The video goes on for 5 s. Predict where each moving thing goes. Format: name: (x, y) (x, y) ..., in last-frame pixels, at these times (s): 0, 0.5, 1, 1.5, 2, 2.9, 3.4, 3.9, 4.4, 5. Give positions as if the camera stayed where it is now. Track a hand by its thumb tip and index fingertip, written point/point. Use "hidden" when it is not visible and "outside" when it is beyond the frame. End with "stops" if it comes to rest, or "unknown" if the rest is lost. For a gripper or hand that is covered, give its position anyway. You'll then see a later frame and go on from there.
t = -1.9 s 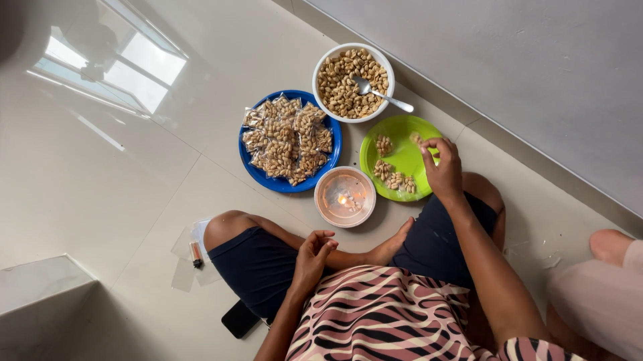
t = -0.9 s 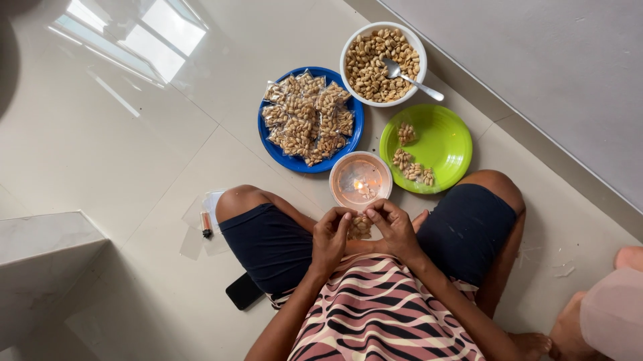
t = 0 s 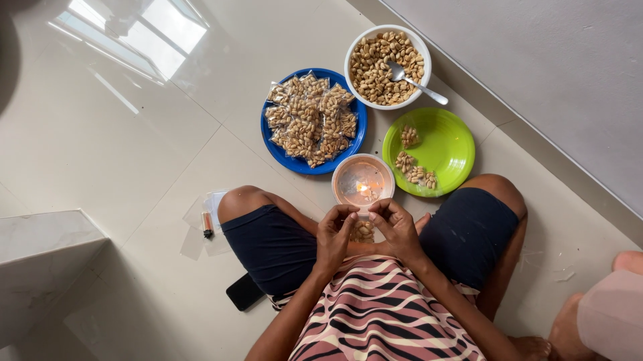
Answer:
small clear packet of peanuts: (363, 229) (362, 234) (362, 233) (364, 225) (368, 226) (365, 212) (365, 209) (364, 206) stops
left hand: (356, 214)/(359, 211) (356, 215)/(359, 215) (360, 217)/(356, 204) (362, 215)/(362, 214) (361, 214)/(356, 217) (358, 202)/(356, 205) (357, 200)/(355, 201) (354, 197)/(352, 199) stops
right hand: (370, 214)/(370, 210) (374, 216)/(371, 216) (367, 229)/(370, 220) (365, 218)/(365, 214) (370, 212)/(373, 213) (375, 200)/(375, 201) (377, 198)/(377, 198) (377, 196)/(377, 196) stops

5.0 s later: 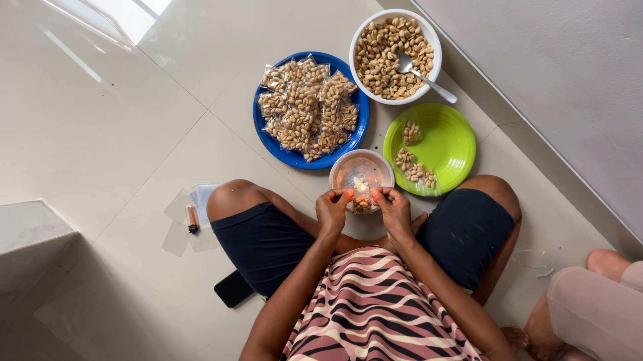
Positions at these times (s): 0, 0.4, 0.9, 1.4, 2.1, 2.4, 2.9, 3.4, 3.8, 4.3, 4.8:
small clear packet of peanuts: (361, 203) (360, 203) (358, 202) (358, 204) (352, 219) (319, 211) (354, 212) (355, 219) (357, 223) (342, 222) (323, 209)
left hand: (351, 194)/(349, 194) (350, 195)/(348, 193) (347, 194)/(346, 192) (344, 196)/(343, 195) (353, 220)/(351, 219) (305, 205)/(308, 207) (346, 215)/(321, 195) (355, 218)/(353, 220) (359, 219)/(358, 225) (339, 211)/(342, 218) (325, 204)/(324, 205)
right hand: (374, 191)/(375, 191) (371, 191)/(373, 190) (368, 190)/(371, 189) (366, 190)/(368, 191) (352, 220)/(354, 218) (381, 214)/(383, 214) (353, 220)/(348, 217) (357, 219)/(358, 228) (359, 216)/(355, 231) (346, 230)/(350, 245) (342, 234)/(342, 237)

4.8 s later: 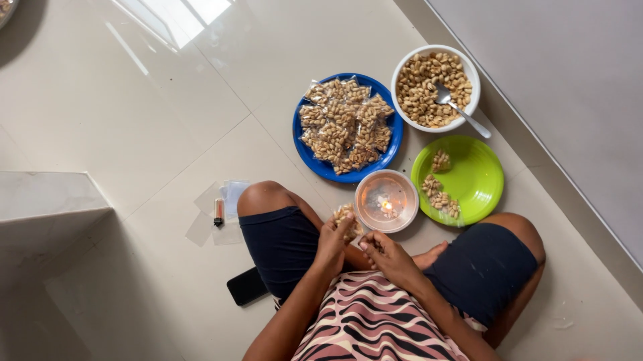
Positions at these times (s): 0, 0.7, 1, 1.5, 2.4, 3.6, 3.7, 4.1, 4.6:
small clear packet of peanuts: (347, 220) (314, 134) stops
small clear packet of peanuts: (440, 161) (440, 161) (440, 161) (440, 161) (452, 196) (428, 236) (427, 237) (423, 236) (433, 233)
left hand: (351, 214)/(349, 215) (306, 157)/(296, 142) (300, 158)/(286, 139) (342, 220)/(348, 207) (396, 220)/(403, 211) (428, 225)/(429, 225) (430, 226)/(428, 221) (429, 232)/(423, 232) (398, 220)/(398, 221)
right hand: (363, 245)/(363, 249) (360, 248)/(358, 249) (370, 244)/(369, 248) (445, 187)/(448, 186) (457, 196)/(459, 189) (440, 230)/(435, 228) (438, 229)/(434, 227) (438, 234)/(434, 232) (442, 229)/(439, 229)

